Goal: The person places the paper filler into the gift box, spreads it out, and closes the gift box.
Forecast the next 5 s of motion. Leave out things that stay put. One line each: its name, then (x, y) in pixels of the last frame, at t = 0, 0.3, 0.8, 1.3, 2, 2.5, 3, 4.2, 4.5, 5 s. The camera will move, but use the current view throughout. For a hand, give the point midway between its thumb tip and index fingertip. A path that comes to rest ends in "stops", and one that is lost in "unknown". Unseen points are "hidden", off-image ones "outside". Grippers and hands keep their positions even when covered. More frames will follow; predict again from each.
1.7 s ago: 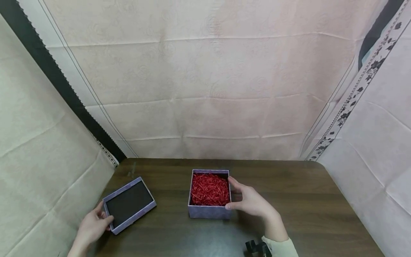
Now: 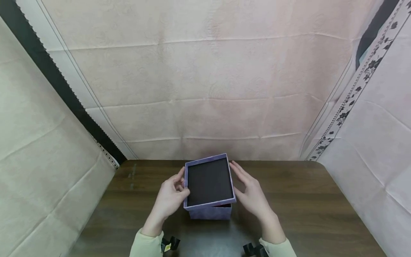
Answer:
purple gift box lid with ribbon bow: (209, 182) (214, 188) (215, 187) (217, 180) (215, 171) (210, 175) (210, 181) (209, 185) stops
left hand: (184, 178) (190, 183) (189, 179) (190, 176) (188, 177) (188, 177) (190, 182) (191, 185) (191, 186) (191, 190)
right hand: (228, 175) (230, 175) (232, 176) (233, 174) (227, 179) (226, 178) (225, 181) (226, 184) stops

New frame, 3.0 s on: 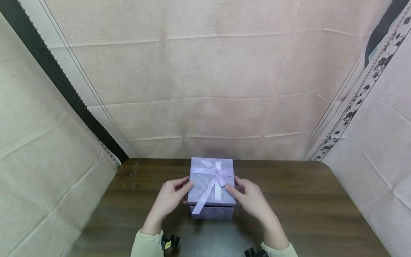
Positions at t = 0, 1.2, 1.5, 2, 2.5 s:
left hand: (192, 181) (193, 185) (193, 185) (193, 189) (194, 192)
right hand: (228, 181) (228, 184) (228, 184) (228, 187) (227, 191)

